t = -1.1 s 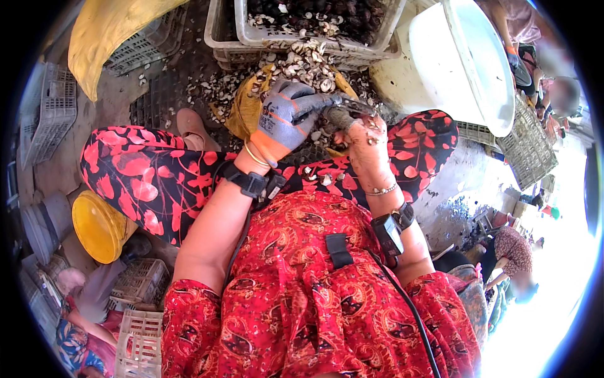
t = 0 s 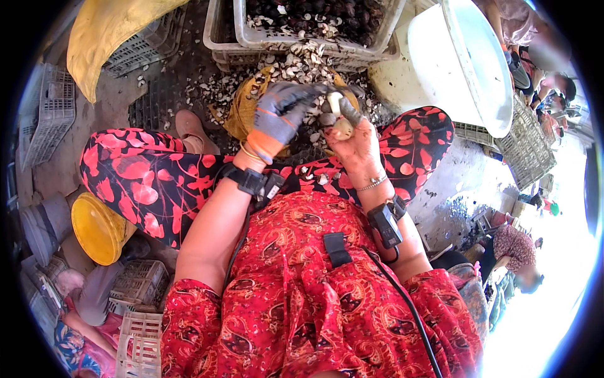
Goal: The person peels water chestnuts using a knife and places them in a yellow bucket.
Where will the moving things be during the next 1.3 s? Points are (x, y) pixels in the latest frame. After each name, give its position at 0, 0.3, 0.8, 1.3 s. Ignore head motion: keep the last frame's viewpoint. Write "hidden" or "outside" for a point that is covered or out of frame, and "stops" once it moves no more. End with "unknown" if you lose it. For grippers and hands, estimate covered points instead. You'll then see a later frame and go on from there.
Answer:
small peeling knife: (326, 90) (336, 100) (332, 91) (322, 86)

